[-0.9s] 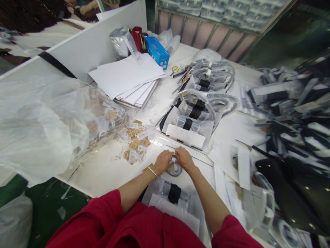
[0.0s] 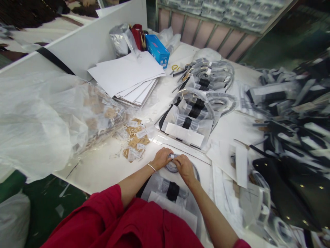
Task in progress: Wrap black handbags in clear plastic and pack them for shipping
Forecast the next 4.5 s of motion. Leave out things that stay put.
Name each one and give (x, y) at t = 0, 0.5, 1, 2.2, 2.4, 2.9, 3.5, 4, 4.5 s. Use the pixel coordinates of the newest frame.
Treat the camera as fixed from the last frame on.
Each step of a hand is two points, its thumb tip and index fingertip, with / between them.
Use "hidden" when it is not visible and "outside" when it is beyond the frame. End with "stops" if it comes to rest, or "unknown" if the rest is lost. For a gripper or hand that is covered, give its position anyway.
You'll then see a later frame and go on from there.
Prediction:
coiled plastic-wrapped strap: (173, 164) (174, 165) (174, 165) (175, 165) (175, 166) (174, 168) (176, 172) (177, 176) (176, 179)
left hand: (171, 158)/(172, 155) (172, 151)/(173, 154) (173, 152)/(175, 155) (175, 152)/(175, 153) (174, 155)/(176, 155) (176, 157)/(175, 156) (178, 172)/(176, 167) (177, 179)/(176, 174) (176, 172)/(177, 169)
right hand: (174, 160)/(174, 162) (175, 154)/(174, 156) (175, 155)/(175, 158) (176, 156)/(177, 159) (176, 157)/(177, 156) (176, 158)/(176, 160) (179, 170)/(179, 169) (183, 175)/(178, 175) (180, 180)/(175, 172)

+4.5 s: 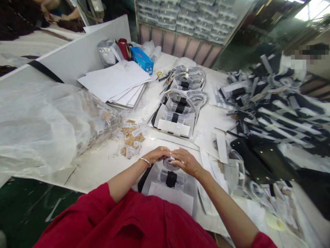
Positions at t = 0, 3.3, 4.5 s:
coiled plastic-wrapped strap: (171, 162) (173, 154) (171, 155)
right hand: (174, 161)/(169, 156) (227, 193)/(226, 195) (171, 150)/(173, 152)

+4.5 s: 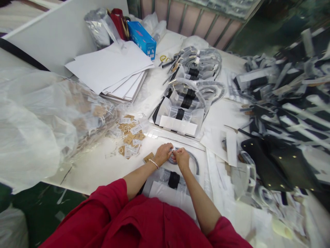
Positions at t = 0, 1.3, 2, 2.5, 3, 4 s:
black handbag wrapped in clear plastic: (173, 183) (173, 183) (171, 184) (176, 151) (176, 127) (176, 132)
coiled plastic-wrapped strap: (173, 156) (173, 158) (173, 158) (170, 128) (168, 104) (175, 114)
left hand: (170, 151)/(172, 150) (144, 158)/(144, 157) (153, 180)/(156, 164) (150, 148)/(150, 133) (158, 123)/(153, 114) (155, 127)/(151, 117)
right hand: (173, 150)/(177, 152) (186, 161)/(189, 152) (191, 191)/(193, 186) (198, 158)/(203, 153) (192, 129)/(200, 123) unknown

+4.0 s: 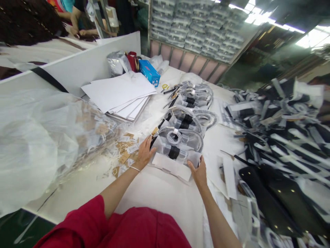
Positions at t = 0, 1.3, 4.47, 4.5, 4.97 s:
black handbag with gold clasp: hidden outside (167, 217) (167, 217) (166, 207)
left hand: (154, 148)/(151, 138) (152, 227)/(167, 217) (129, 246)/(126, 243) (128, 242)/(125, 240) (154, 165)/(149, 144)

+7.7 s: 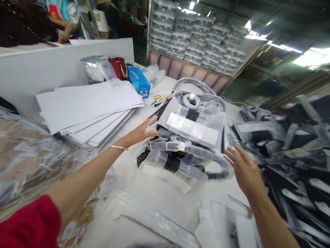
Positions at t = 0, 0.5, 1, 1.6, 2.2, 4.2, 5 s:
plastic-wrapped black handbag with buckle: (173, 164) (173, 159) (172, 164) (175, 159) (202, 124) (188, 117) (188, 117)
left hand: (156, 131)/(156, 117) (154, 158)/(151, 133) (153, 159)/(151, 144) (155, 155)/(150, 149) (171, 113)/(164, 98) outside unknown
right hand: (236, 155)/(235, 146) (194, 174)/(195, 162) (191, 176)/(196, 174) (194, 175)/(199, 180) (237, 128)/(244, 129) unknown

